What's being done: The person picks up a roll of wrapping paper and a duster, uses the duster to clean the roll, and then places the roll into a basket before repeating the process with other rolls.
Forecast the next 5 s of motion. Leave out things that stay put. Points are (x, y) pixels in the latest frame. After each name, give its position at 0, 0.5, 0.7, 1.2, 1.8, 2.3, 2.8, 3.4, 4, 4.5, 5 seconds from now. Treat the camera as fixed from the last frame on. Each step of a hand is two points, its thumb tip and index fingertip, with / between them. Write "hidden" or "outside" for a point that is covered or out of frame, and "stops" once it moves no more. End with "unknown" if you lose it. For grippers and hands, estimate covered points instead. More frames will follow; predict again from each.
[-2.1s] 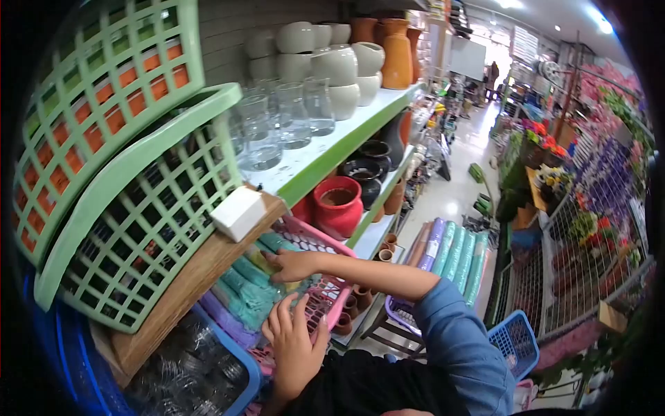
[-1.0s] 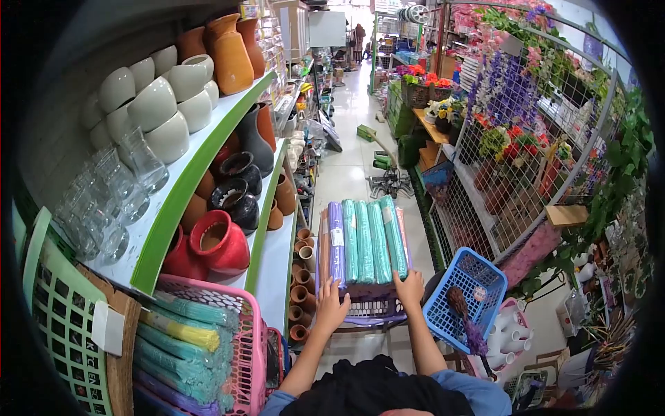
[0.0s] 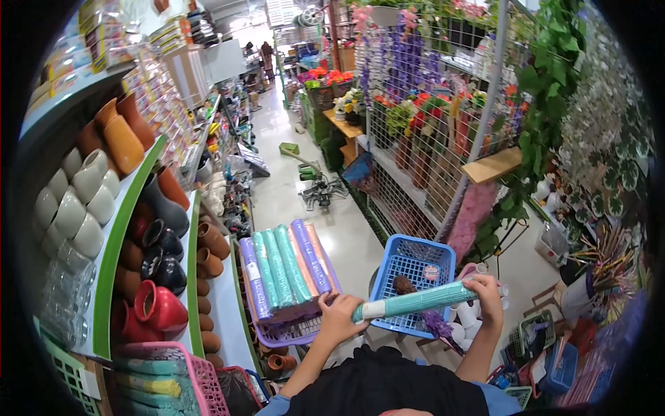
teal wrapping paper roll: (418, 302) (422, 295) (408, 277) (402, 266) (407, 276) (395, 281) (402, 267) (399, 274) (398, 276) (406, 275) (401, 277)
brown and purple feather duster: (424, 312) (424, 312) (421, 307) (478, 268) (450, 267) (438, 276) (414, 308) (439, 284) (434, 281) (428, 283) (451, 277)
left hand: (366, 318)/(360, 299) (391, 334)/(386, 320) (390, 321)/(381, 308) (393, 314)/(386, 292) (388, 317)/(395, 295) (375, 321)/(383, 299) (375, 315)/(380, 296) (361, 308)/(370, 285) (365, 308)/(364, 286) (386, 317)/(380, 294) (383, 323)/(394, 292)
right hand: (466, 282)/(463, 288) (452, 289)/(447, 298) (429, 325)/(442, 318) (472, 302)/(478, 296) (464, 315)/(466, 301) (454, 330)/(455, 319) (451, 345)/(449, 332) (453, 333)/(455, 322) (452, 326)/(458, 312) (452, 331)/(455, 315) (476, 330)/(477, 314)

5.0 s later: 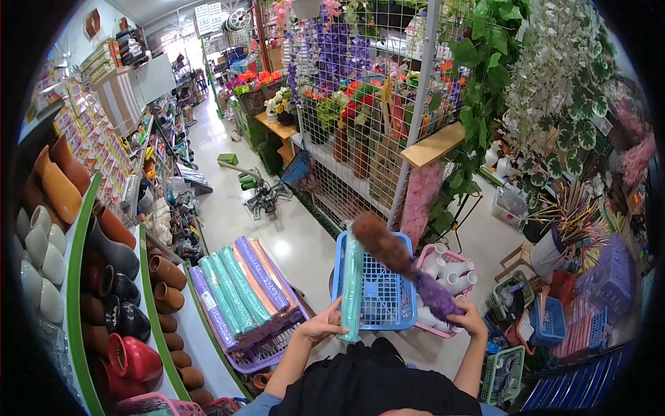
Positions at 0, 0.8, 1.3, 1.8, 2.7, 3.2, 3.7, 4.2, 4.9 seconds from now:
teal wrapping paper roll: (353, 283) (358, 286) (355, 281) (349, 284) (351, 279) (347, 289) (329, 327) (232, 413) outside
brown and purple feather duster: (408, 270) (418, 257) (411, 257) (404, 256) (413, 249) (380, 293) (377, 298) stops
left hand: (347, 332)/(351, 297) (330, 295)/(358, 307) (343, 301)/(355, 292) (334, 286)/(353, 289) (339, 280)/(362, 283) (341, 298)/(347, 294) (328, 340)/(328, 331) outside/(237, 414) outside
right hand: (447, 318)/(445, 301) (447, 310)/(446, 297) (439, 310)/(439, 294) (435, 303)/(433, 293) (430, 298)/(430, 287) (399, 316)/(399, 300) (363, 336)/(353, 330) outside/(251, 409) outside

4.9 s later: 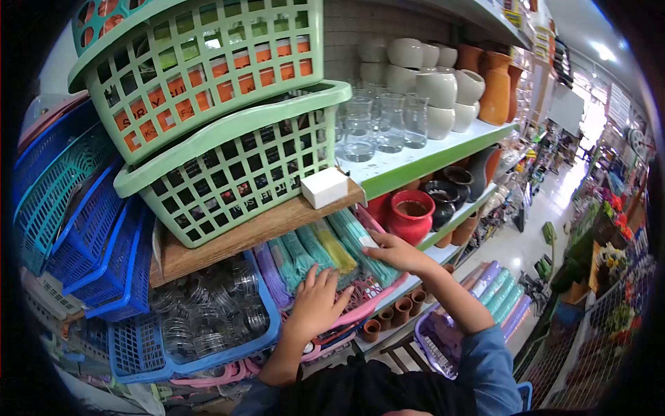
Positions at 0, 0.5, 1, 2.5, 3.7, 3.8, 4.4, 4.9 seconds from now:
teal wrapping paper roll: (362, 244) (357, 250) (356, 239) (386, 244) hidden hidden hidden hidden
teal wrapping paper roll: (508, 304) (508, 304) (508, 304) (531, 369) (521, 404) (523, 405) (525, 405) (528, 408)
left hand: (350, 291)/(336, 270) (349, 288)/(333, 268) (381, 274)/(372, 254) (495, 360)/(513, 331) (495, 414)/(504, 408) (500, 415)/(509, 408) (498, 410)/(510, 404) (513, 393)/(530, 391)
right hand: (365, 252)/(362, 235) (341, 243)/(342, 239) (361, 236)/(360, 215) (541, 393)/(550, 386) outside outside outside outside

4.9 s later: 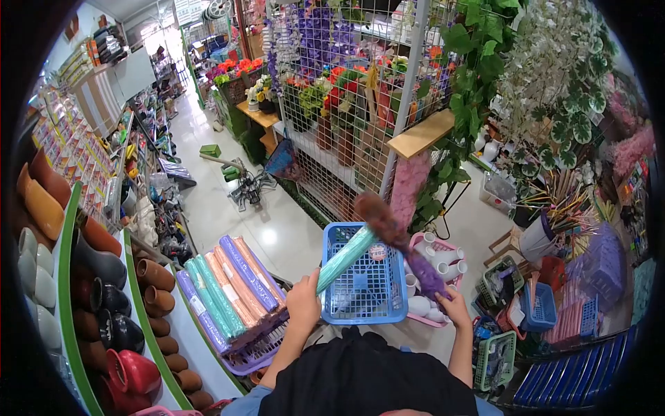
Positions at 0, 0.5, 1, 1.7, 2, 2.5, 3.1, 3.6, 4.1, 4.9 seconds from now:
teal wrapping paper roll: (345, 259) (350, 252) (346, 255) (329, 272) (323, 278) (324, 285) (337, 274) (326, 276) (319, 287) (305, 293)
brown and purple feather duster: (403, 246) (407, 239) (386, 251) (375, 267) (347, 313) (353, 300) (388, 238) (365, 272) (343, 319) (338, 293)
left hand: (313, 293)/(317, 272) (323, 296)/(319, 269) (341, 306)/(342, 280) (321, 317)/(323, 282) (307, 321)/(310, 299) (306, 315)/(319, 297) (331, 305)/(339, 277) (313, 285)/(332, 284) (310, 293)/(324, 290) (292, 286)/(312, 288)
right hand: (430, 298)/(429, 289) (428, 291)/(428, 285) (428, 290)/(426, 284) (417, 301)/(413, 296) (400, 329)/(396, 322) (401, 322)/(397, 315) (423, 279)/(420, 273) (410, 304)/(408, 300) (401, 328)/(396, 322) (388, 322)/(384, 316)

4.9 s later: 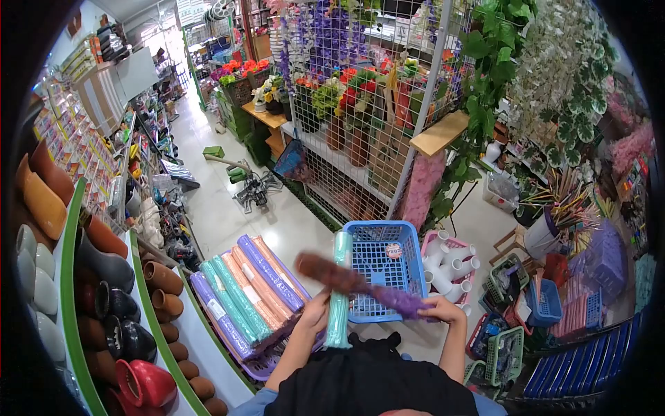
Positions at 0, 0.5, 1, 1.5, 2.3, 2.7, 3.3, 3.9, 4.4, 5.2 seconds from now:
teal wrapping paper roll: (339, 290) (340, 287) (331, 296) (357, 317) (285, 403) outside outside outside outside outside
brown and purple feather duster: (369, 289) (393, 247) (383, 276) (388, 279) (386, 294) stops
left hand: (325, 284)/(345, 285) (330, 278)/(347, 281) (323, 290)/(340, 290) (351, 314)/(362, 310) (291, 413)/(281, 401) outside outside outside outside (251, 349)/(235, 339)
right hand: (419, 314)/(414, 310) (422, 287)/(419, 283) (401, 300)/(405, 288) (409, 303)/(412, 288) (343, 409)/(331, 397) outside outside outside outside (261, 338)/(266, 317)

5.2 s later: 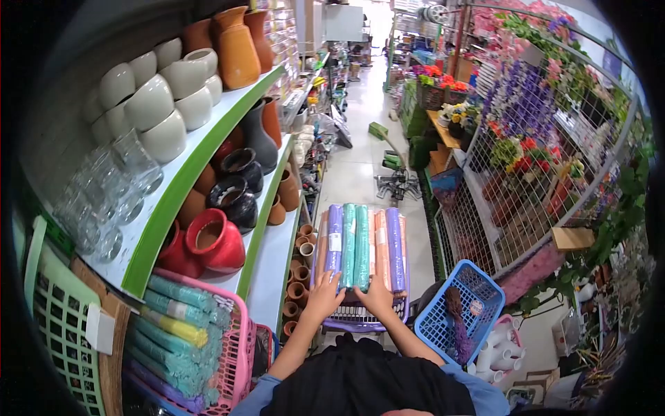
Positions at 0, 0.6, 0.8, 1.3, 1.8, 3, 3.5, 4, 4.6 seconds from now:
teal wrapping paper roll: (362, 246) (441, 283) (459, 308) (458, 299) (468, 291) (474, 288) (473, 292) (482, 287) (485, 304)
brown and purple feather duster: (458, 324) (458, 324) (458, 324) (460, 327) (521, 291) (486, 321) (499, 321) (473, 339) (510, 310)
left hand: (344, 290)/(338, 274) (401, 288)/(402, 253) (418, 306)/(424, 290) (431, 323)/(428, 309) (457, 319)/(461, 303) (456, 322)/(467, 292) (455, 315)/(459, 288) (461, 318)/(462, 291) (473, 322)/(481, 306)
right hand: (357, 288)/(373, 277) (485, 294)/(479, 289) (512, 307)/(502, 305) (459, 358)/(472, 354) (513, 346)/(513, 339) (505, 366)/(504, 359) (504, 372)/(503, 363) (500, 380)/(498, 373) (509, 357)/(509, 353)

